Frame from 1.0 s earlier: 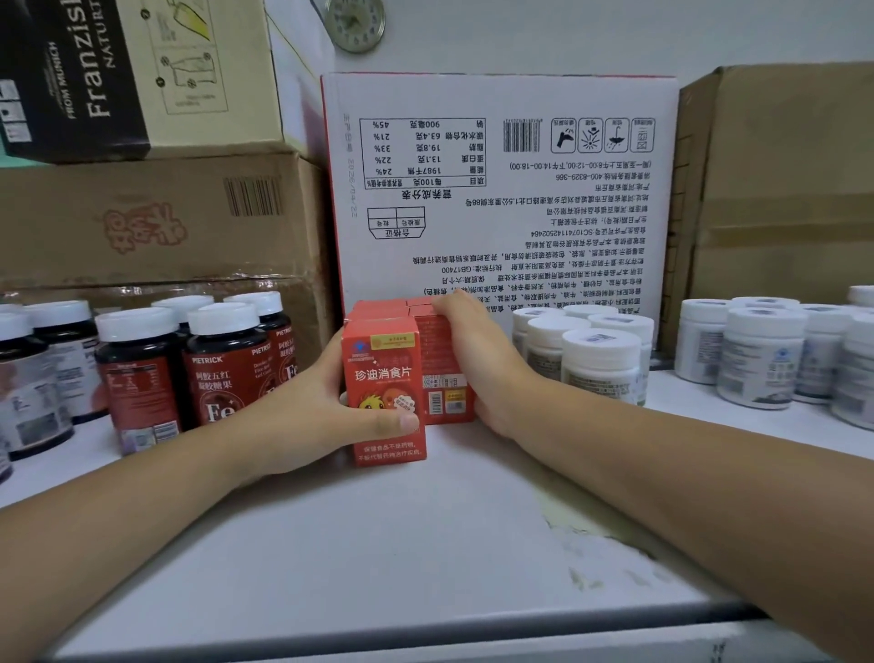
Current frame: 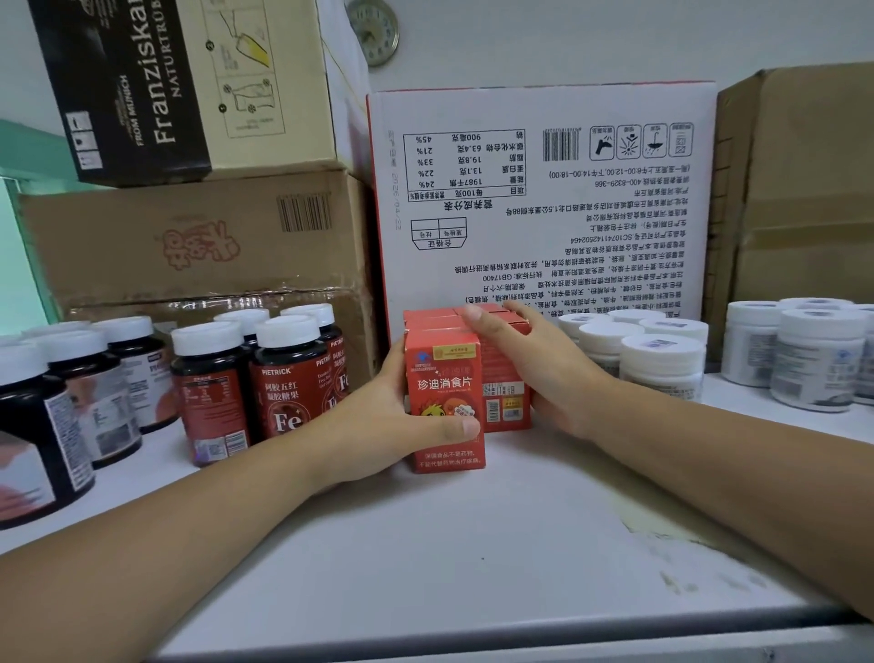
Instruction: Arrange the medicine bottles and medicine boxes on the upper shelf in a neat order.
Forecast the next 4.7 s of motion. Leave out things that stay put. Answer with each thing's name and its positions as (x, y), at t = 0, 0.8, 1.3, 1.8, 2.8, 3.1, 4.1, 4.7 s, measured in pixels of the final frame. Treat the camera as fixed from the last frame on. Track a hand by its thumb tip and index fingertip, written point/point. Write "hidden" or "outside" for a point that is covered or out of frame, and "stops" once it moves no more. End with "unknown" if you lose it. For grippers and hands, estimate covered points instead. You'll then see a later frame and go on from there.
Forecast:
left hand: (475, 425)/(452, 332) (480, 443)/(451, 341) (693, 368)/(604, 191) (725, 412)/(589, 327) (701, 423)/(604, 327) (713, 400)/(572, 284) (221, 383)/(200, 303) (242, 405)/(235, 323)
right hand: (461, 315)/(485, 305) (458, 304)/(492, 300) (621, 173)/(602, 179) (653, 293)/(635, 295) (657, 297)/(634, 299) (683, 245)/(657, 241) (268, 293)/(323, 285) (272, 312)/(297, 319)

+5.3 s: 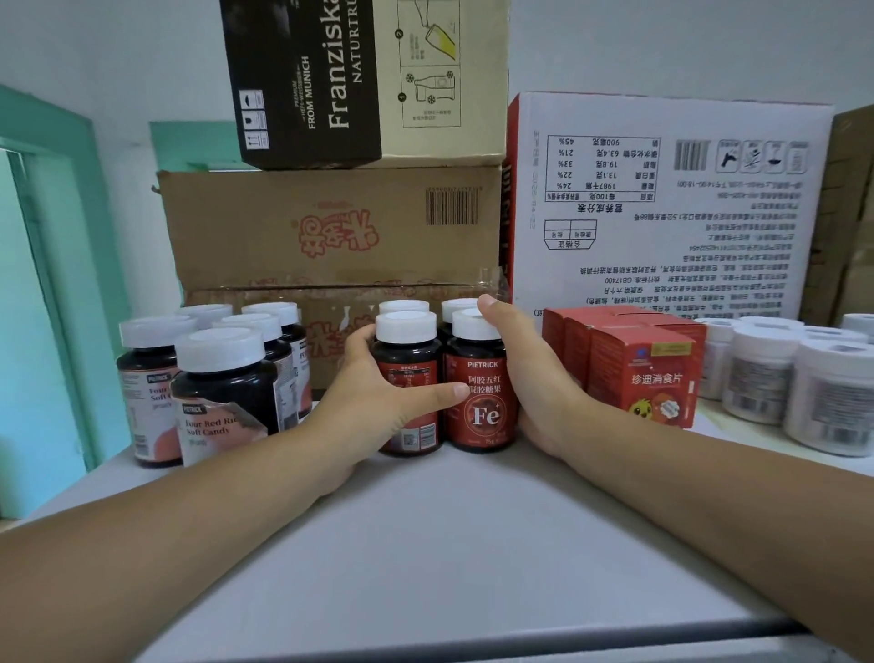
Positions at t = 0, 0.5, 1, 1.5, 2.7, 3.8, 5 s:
group of pink-label dark bottles: (218, 391) (218, 391) (218, 391) (218, 391) (259, 400) (262, 401) (276, 402)
left hand: (477, 393)/(393, 317) (478, 401)/(394, 320) (471, 381)/(370, 299) (332, 271)/(289, 122) (154, 351)/(197, 302) (127, 362)/(195, 309) (150, 345)/(204, 313)
right hand: (472, 308)/(461, 313) (471, 304)/(462, 308) (500, 268)/(503, 255) (405, 161)/(389, 154) (133, 444)/(267, 296) (179, 442)/(264, 315) (212, 437)/(271, 320)

